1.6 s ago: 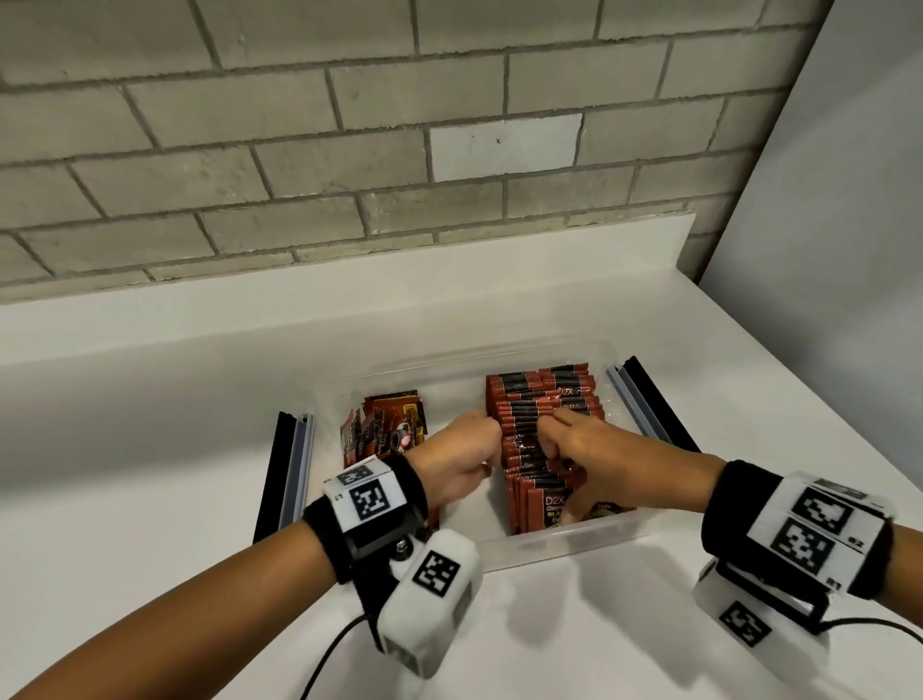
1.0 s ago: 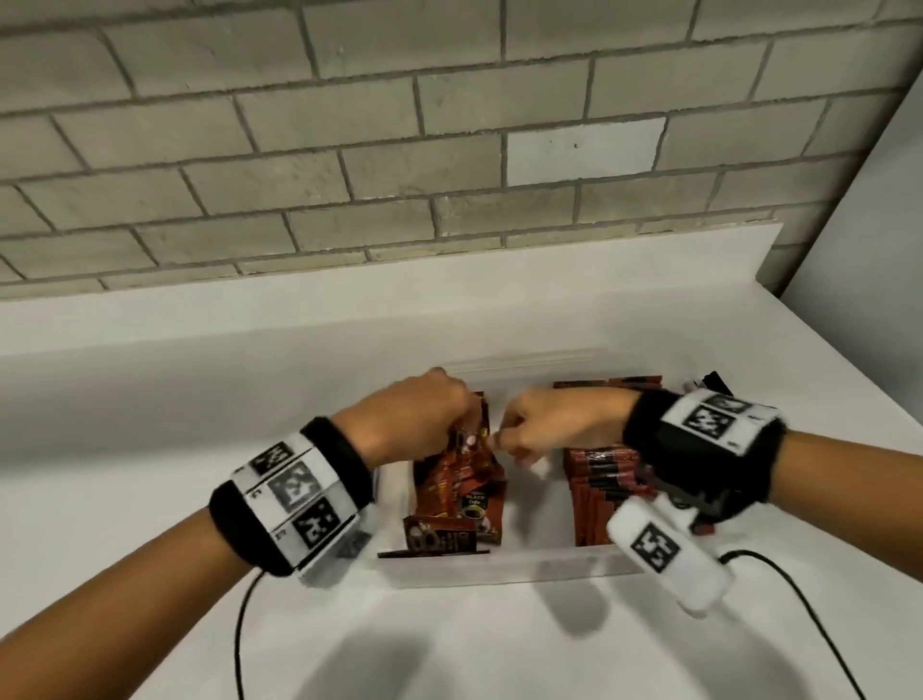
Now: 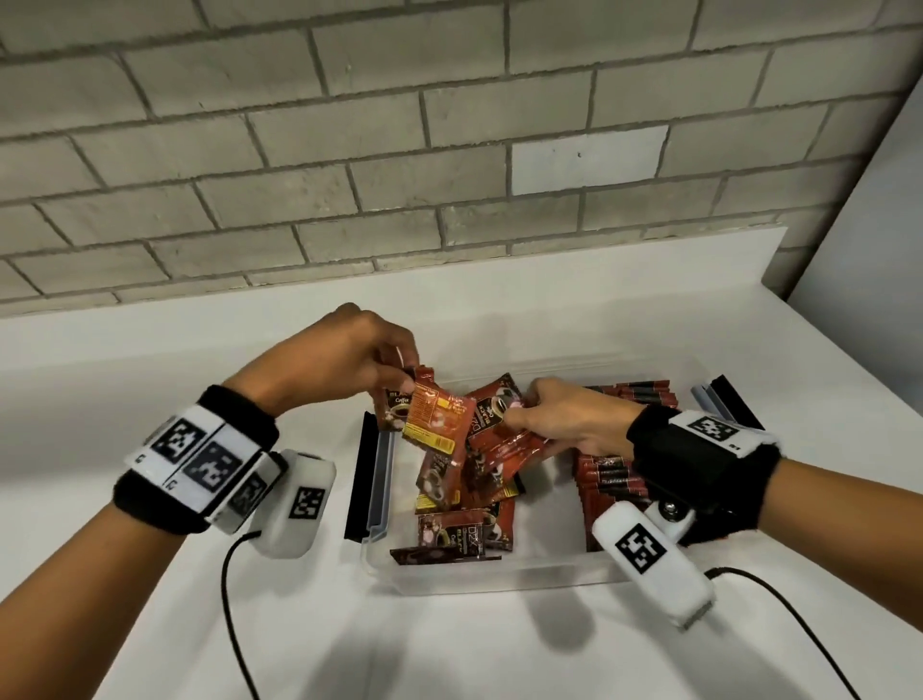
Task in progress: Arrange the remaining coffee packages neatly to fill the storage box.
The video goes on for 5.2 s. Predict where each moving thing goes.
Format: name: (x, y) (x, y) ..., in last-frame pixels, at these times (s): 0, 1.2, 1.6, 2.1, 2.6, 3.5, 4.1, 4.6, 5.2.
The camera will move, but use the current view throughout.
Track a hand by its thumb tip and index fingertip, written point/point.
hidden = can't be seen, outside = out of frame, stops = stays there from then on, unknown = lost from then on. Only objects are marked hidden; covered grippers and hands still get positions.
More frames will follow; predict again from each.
first bunch of red coffee sachets: (461, 430) (567, 438) (601, 449) (597, 453) (600, 476) (607, 459) (587, 454) (595, 442) (608, 453)
left hand: (412, 387)/(415, 380) (542, 391)/(534, 391) (591, 398)/(572, 396) (647, 427)/(664, 400) (648, 443)/(638, 436) (625, 470)/(611, 438) (600, 426)/(591, 390) (612, 428)/(594, 376) (600, 390)/(573, 404)
right hand: (500, 420)/(510, 422) (602, 412)/(581, 386) (604, 390)/(587, 355) (605, 382)/(600, 383) (617, 429)/(623, 426) (674, 395)/(633, 400) (647, 431)/(619, 428) (652, 411)/(628, 406) (628, 441)/(624, 407)

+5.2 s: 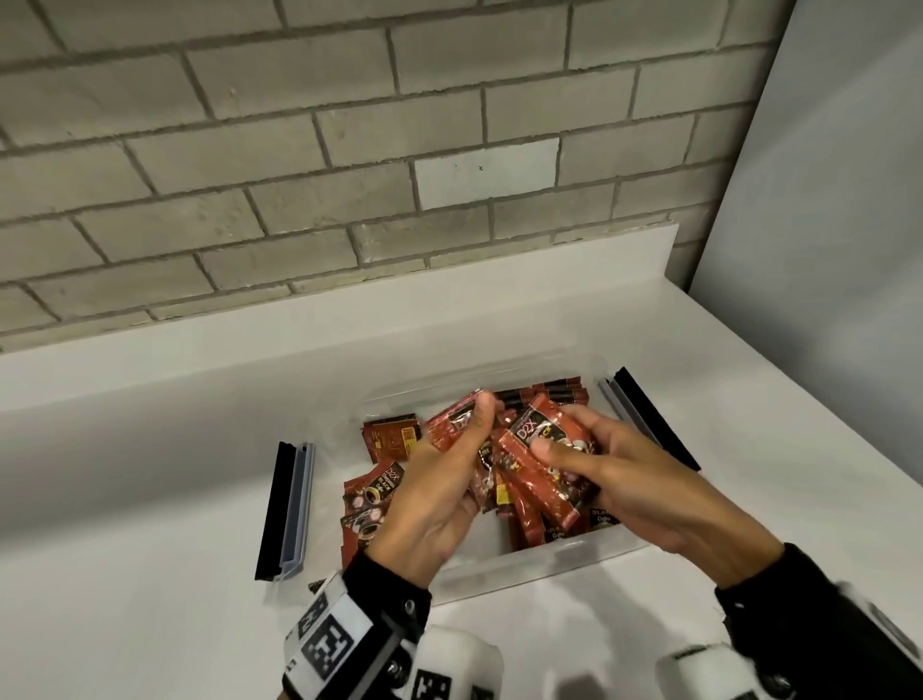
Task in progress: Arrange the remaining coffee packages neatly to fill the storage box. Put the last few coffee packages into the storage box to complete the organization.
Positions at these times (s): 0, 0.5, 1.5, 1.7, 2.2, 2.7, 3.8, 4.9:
first bunch of red coffee sachets: (516, 455) (504, 440) (484, 462) (488, 474) (455, 456) (415, 439) (365, 456) (363, 455)
red coffee sachet: hidden hidden hidden hidden hidden hidden (385, 450) (395, 404)
left hand: (497, 395)/(486, 410) (539, 437)/(551, 419) (514, 436)/(524, 427) (505, 454)/(517, 449) (491, 461)/(499, 433) (468, 438)/(463, 424) (388, 444)/(376, 429) (392, 435)/(401, 425)
right hand: (523, 443)/(530, 408) (528, 402)/(509, 402) (499, 406)/(503, 370) (461, 537)/(427, 425) (455, 509)/(397, 433) (449, 416)/(445, 393) (458, 400)/(462, 404) (422, 418)/(425, 410)

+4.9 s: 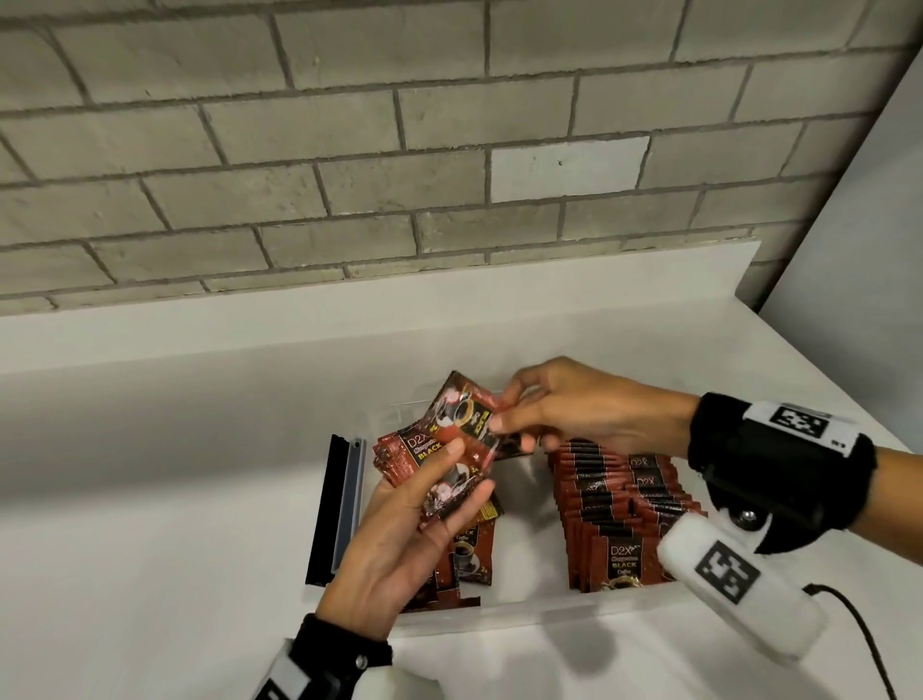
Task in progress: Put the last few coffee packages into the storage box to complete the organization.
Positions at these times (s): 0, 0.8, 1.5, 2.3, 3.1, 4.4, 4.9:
first bunch of red coffee sachets: (428, 465) (423, 471) (424, 473) (433, 483) (429, 478) (420, 475) (396, 456)
red coffee sachet: (464, 411) (509, 435) (508, 440) hidden hidden hidden hidden
red coffee sachet: hidden (450, 462) (455, 465) (511, 442) (511, 438) (517, 455) hidden
red coffee sachet: hidden hidden hidden hidden hidden (448, 497) (429, 473)
left hand: (464, 447)/(468, 435) (460, 458)/(458, 454) (466, 463)/(456, 454) (467, 461)/(462, 458) (469, 476)/(449, 451) (447, 454)/(444, 443) (415, 434)/(422, 420)
right hand: (491, 430)/(493, 421) (511, 417)/(514, 422) (498, 420)/(507, 428) (523, 407)/(521, 407) (530, 409)/(537, 409) (503, 431)/(476, 425) (508, 522)/(506, 538)

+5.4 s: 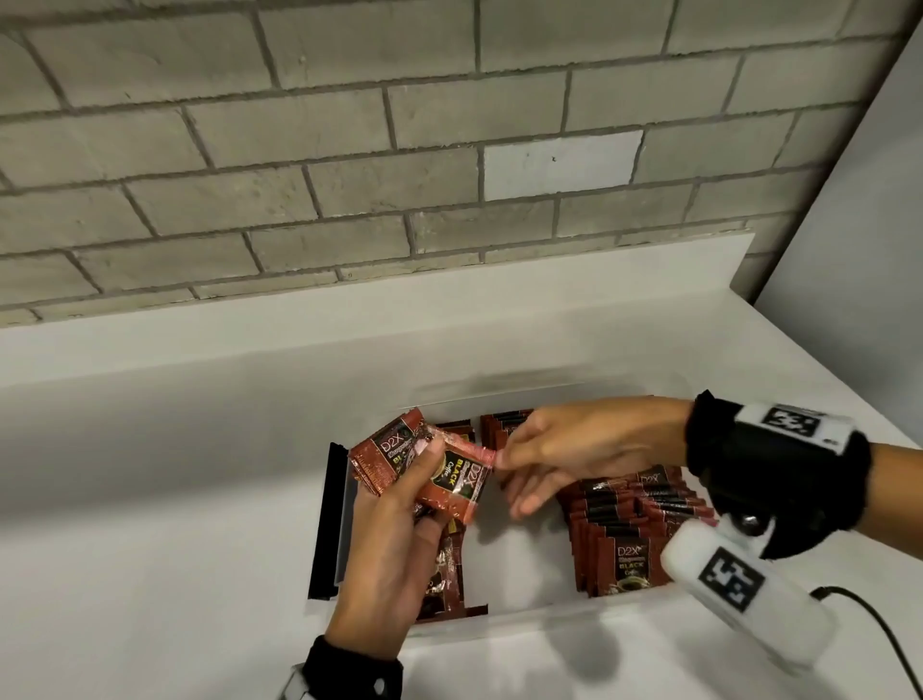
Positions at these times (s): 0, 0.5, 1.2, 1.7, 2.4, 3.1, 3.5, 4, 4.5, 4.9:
first bunch of red coffee sachets: (408, 462) (414, 463) (437, 482) (450, 492) (433, 489) (436, 488) (432, 487) (432, 491) (440, 479) (428, 481)
red coffee sachet: (456, 478) (463, 449) (525, 468) (533, 473) hidden hidden hidden hidden hidden hidden
red coffee sachet: hidden hidden (467, 479) (512, 490) (537, 468) (549, 476) (549, 476) (549, 476) hidden hidden
red coffee sachet: hidden hidden hidden hidden (446, 493) (501, 498) (503, 490) (531, 444) (524, 488) (542, 501)
left hand: (439, 440)/(435, 424) (462, 458)/(452, 434) (469, 472)/(473, 475) (498, 495)/(488, 476) (454, 467)/(453, 469) (485, 487)/(468, 473) (483, 476)/(476, 461) (470, 469)/(482, 482) (489, 491)/(479, 472) (477, 486)/(471, 480)
right hand: (496, 473)/(490, 492) (494, 462)/(491, 445) (534, 434)/(525, 435) (505, 440)/(503, 434) (535, 450)/(538, 446) (500, 418)/(504, 420) (497, 488)/(482, 437) (527, 457)/(494, 396) (513, 443)/(506, 444) (539, 461)/(535, 459)

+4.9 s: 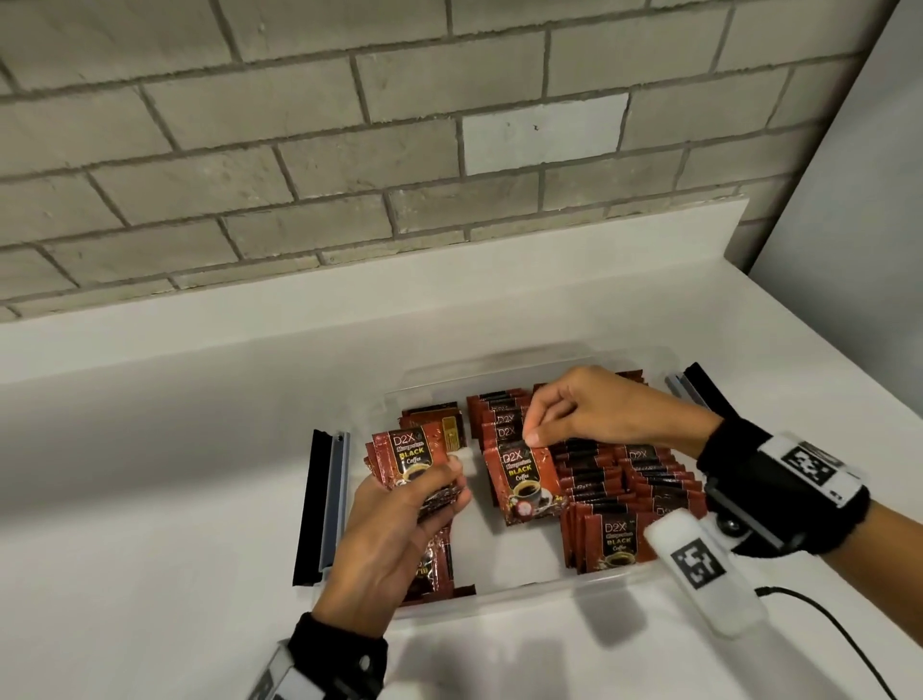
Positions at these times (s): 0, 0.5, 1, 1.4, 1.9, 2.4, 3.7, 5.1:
first bunch of red coffee sachets: (411, 465) (419, 469) (433, 472) (426, 478) (426, 482) (446, 484) hidden hidden
second bunch of red coffee sachets: (431, 570) (431, 570) (431, 570) (431, 570) (431, 570) (431, 570) (431, 570) (415, 560)
red coffee sachet: (525, 481) (522, 478) (522, 504) (522, 504) hidden hidden hidden hidden
red coffee sachet: (415, 462) (425, 466) (452, 468) (467, 459) (519, 505) (524, 507) hidden hidden
red coffee sachet: hidden hidden hidden hidden (429, 485) (462, 483) (514, 541) (514, 541)
left hand: (461, 468)/(456, 462) (445, 464)/(445, 456) (473, 471)/(460, 463) (474, 460)/(473, 466) (436, 465)/(455, 462) (477, 481)/(470, 468) (472, 470)/(462, 453) (430, 564)/(442, 460)
right hand: (524, 441)/(520, 439) (521, 441)/(519, 439) (497, 413)/(496, 410) (482, 436)/(475, 428) (525, 481)/(525, 472) (499, 435)/(498, 434) (466, 431)/(449, 422) (454, 432)/(442, 411)

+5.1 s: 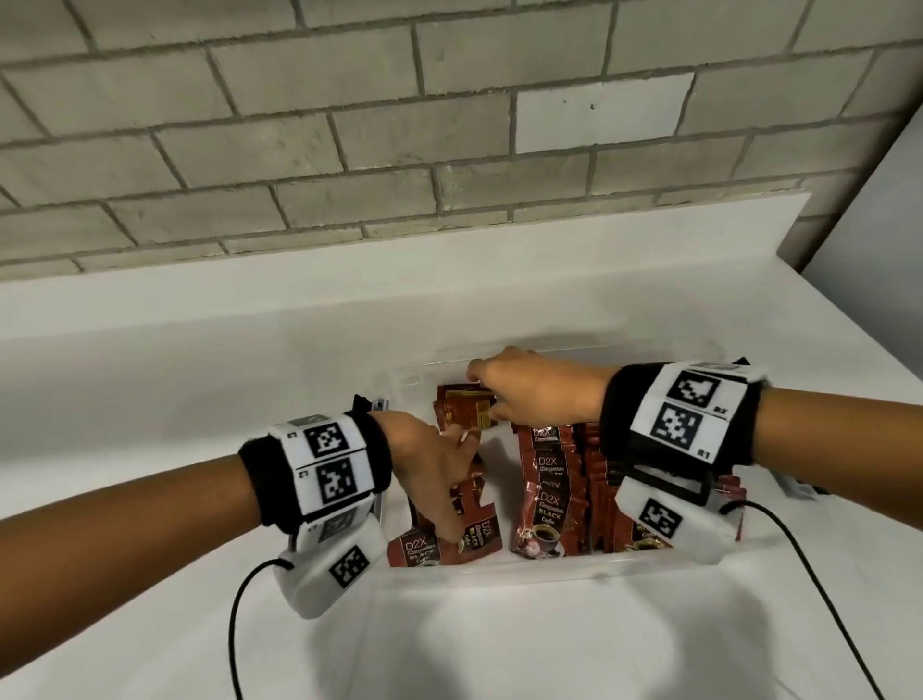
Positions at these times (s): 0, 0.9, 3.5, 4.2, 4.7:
second bunch of red coffee sachets: (447, 527) (449, 510) (462, 525) (467, 526) (492, 422)
small stack of brown and yellow coffee sachets: (464, 407) (473, 435) hidden hidden hidden
left hand: (461, 531)/(476, 435) (433, 510)/(473, 464) (449, 554)/(462, 514) (447, 543)/(468, 504) (473, 422)/(492, 398)
right hand: (490, 408)/(479, 388) (486, 425)/(468, 431) (512, 553)/(468, 474) (470, 512)/(466, 453) (492, 385)/(494, 374)

